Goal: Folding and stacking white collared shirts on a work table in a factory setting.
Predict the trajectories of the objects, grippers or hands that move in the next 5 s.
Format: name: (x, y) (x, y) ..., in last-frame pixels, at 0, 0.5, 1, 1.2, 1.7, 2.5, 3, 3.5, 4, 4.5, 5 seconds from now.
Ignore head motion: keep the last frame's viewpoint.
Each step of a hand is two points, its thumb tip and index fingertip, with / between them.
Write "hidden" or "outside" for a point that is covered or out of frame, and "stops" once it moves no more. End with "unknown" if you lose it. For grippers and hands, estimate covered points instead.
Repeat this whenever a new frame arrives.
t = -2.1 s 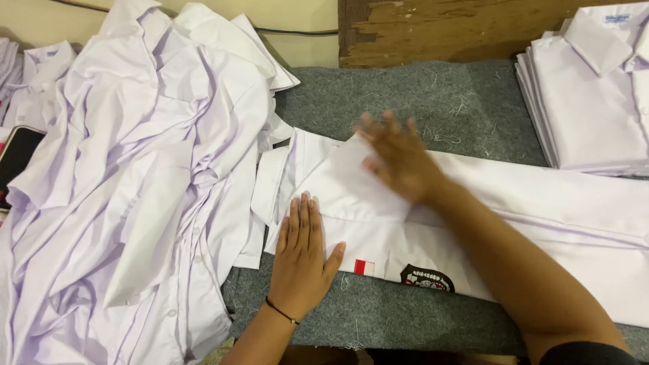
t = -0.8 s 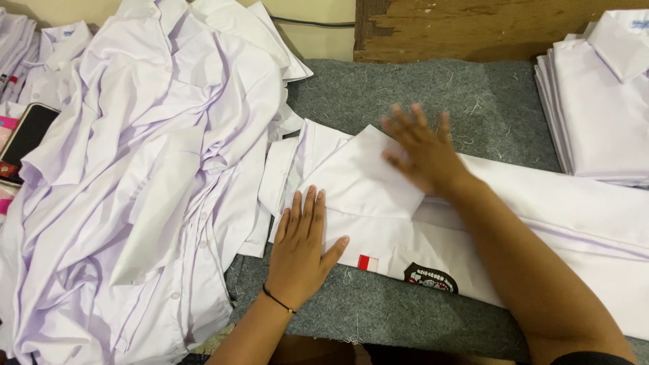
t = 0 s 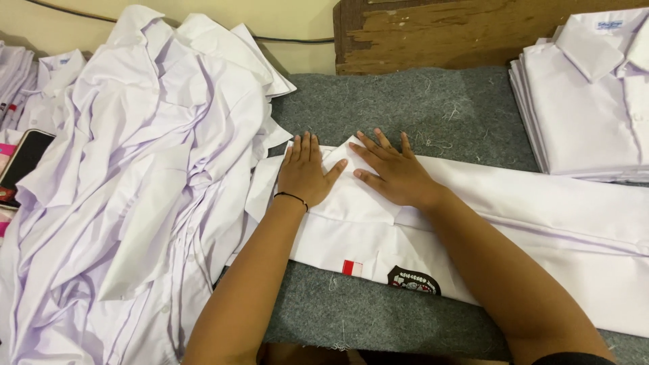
white collared shirt with badge: (456, 223) (456, 221) (451, 222) (452, 224) (450, 225) (457, 227) (464, 233) stops
left hand: (347, 164)/(313, 139) (357, 180)/(350, 145) (367, 213)/(357, 179) (347, 190)/(344, 161) (316, 184)/(314, 168) (333, 194)/(336, 168) (339, 194)/(336, 168) (338, 195)/(337, 170) (364, 199)/(358, 175) stops
right hand: (353, 171)/(350, 148) (369, 156)/(370, 135) (373, 159)/(383, 152) (373, 164)/(380, 155) (347, 216)/(352, 213) (342, 240)/(341, 198) (513, 248)/(525, 205) (537, 230)/(557, 201) (373, 218)/(384, 181) (586, 242)/(610, 210) (446, 217)/(452, 180)

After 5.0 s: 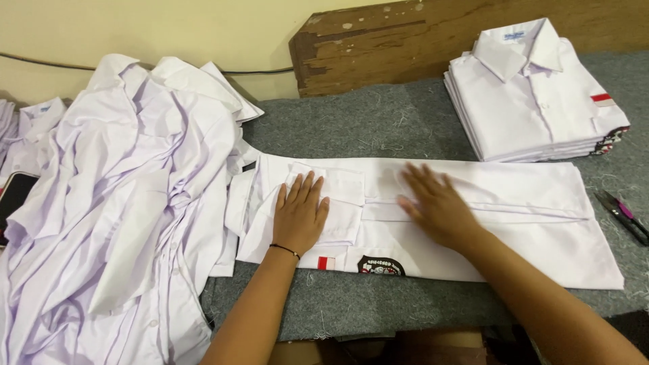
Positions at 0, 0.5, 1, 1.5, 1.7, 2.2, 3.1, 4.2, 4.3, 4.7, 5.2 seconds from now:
left hand: (328, 199)/(321, 181) (335, 203)/(336, 186) (385, 211)/(383, 202) (360, 199)/(368, 204) (365, 202)/(368, 209) (387, 180)/(385, 157) (389, 181)/(382, 158) (387, 179)/(380, 158) (386, 180)/(379, 159) (385, 172)/(384, 155) (328, 204)/(323, 180)
right hand: (400, 206)/(402, 174) (496, 206)/(489, 193) (552, 211)/(547, 208) (576, 208)/(558, 205) (575, 213)/(565, 210) (384, 188)/(384, 166) (549, 186)/(574, 165) (485, 207)/(498, 178) (452, 221)/(457, 187) (533, 225)/(544, 194) (534, 219)/(545, 198)

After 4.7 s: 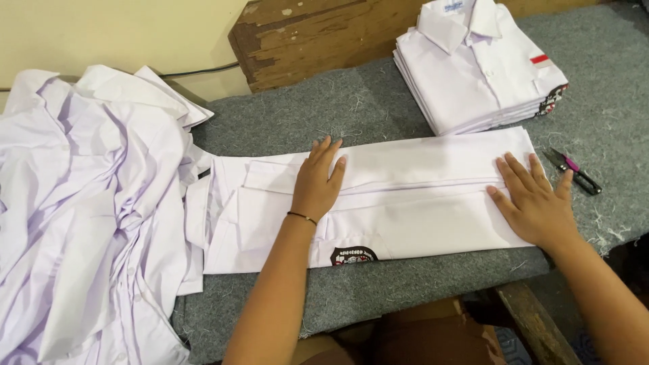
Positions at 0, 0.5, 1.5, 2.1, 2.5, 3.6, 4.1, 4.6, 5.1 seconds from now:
left hand: (344, 159)/(341, 142) (292, 200)/(283, 175) (244, 194)/(236, 179) (282, 197)/(276, 178) (284, 197)/(278, 178) (283, 198)/(278, 177) (283, 198)/(281, 175) (488, 262)/(507, 232) (542, 238)/(557, 209)
right hand: (490, 190)/(498, 159) (491, 185)/(499, 162) (282, 206)/(287, 179) (305, 204)/(307, 174) (436, 187)/(440, 155) (490, 164)/(501, 137) (536, 169)/(548, 169) (536, 177)/(542, 186) (544, 167)/(555, 170)

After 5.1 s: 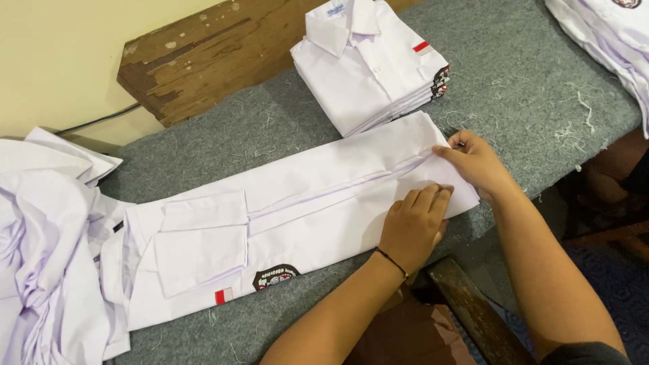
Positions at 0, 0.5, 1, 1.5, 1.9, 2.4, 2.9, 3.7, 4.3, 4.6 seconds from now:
white collared shirt with badge: (299, 213) (295, 211) (290, 215) (284, 217) (268, 225) (261, 228) (259, 228) (263, 227) stops
left hand: (442, 220)/(446, 190) (426, 204)/(438, 175) (404, 200)/(413, 175) (399, 211)/(391, 182) (385, 212)/(360, 182) (316, 194)/(299, 183) (311, 156)/(289, 150) (315, 158)/(303, 150) (318, 160)/(306, 159) (332, 138)/(329, 136)
right hand: (435, 150)/(446, 151) (466, 133)/(448, 149) (463, 152)/(443, 159) (429, 136)/(395, 130) (398, 154)/(377, 152) (328, 209)/(330, 175) (339, 262)/(332, 209) (357, 248)/(332, 232) stops

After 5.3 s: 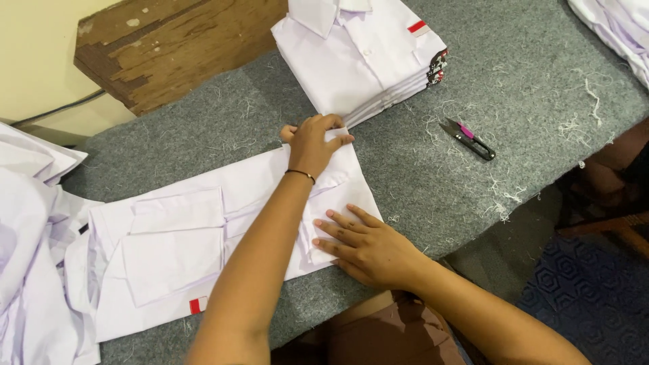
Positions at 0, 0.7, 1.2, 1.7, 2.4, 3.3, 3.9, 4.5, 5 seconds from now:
white collared shirt with badge: (238, 229) (237, 229) (235, 232) (233, 241) (227, 239) (211, 243) (223, 240) (223, 241) (224, 245)
left hand: (355, 138)/(345, 128) (292, 144)/(278, 151) (286, 152)/(280, 151) (368, 255)/(357, 212) (313, 229)/(304, 191) (264, 213)/(275, 203) (275, 228)/(277, 226) outside/(299, 360) (319, 354)/(314, 305)
right hand: (333, 261)/(316, 245) (372, 229)/(392, 231) (377, 234)/(395, 245) (369, 208)/(365, 190) (336, 256)/(324, 222) (293, 289)/(272, 269) (309, 252)/(300, 245) (311, 248)/(303, 245) (311, 245)/(303, 247)

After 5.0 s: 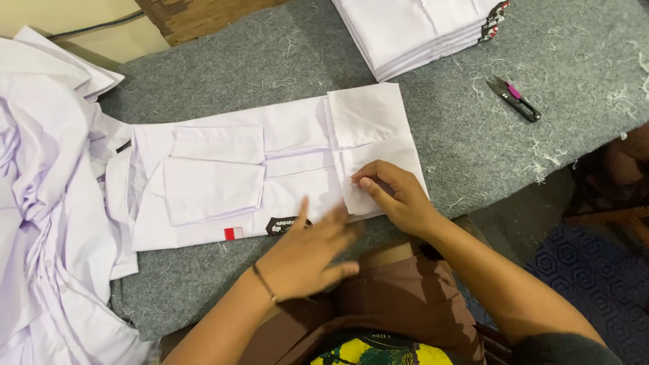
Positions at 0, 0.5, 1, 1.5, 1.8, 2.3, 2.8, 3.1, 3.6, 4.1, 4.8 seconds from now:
left hand: (368, 272)/(357, 235) (339, 204)/(326, 197) (334, 195)/(336, 204) (355, 209)/(344, 213) (346, 211)/(343, 225) (353, 231)/(340, 227) (327, 217)/(337, 222) (356, 252)/(349, 242) (365, 283)/(375, 271) (362, 196)/(364, 151) (327, 134)/(322, 116)
right hand: (362, 177)/(352, 180) (362, 178)/(352, 181) (361, 183)/(352, 181) (359, 187)/(351, 186) (360, 187)/(352, 187) (358, 190)/(350, 189) (360, 188)/(352, 187) (359, 187)/(352, 186) (358, 187)/(353, 184) (356, 195)/(352, 186) (346, 190)/(348, 155)

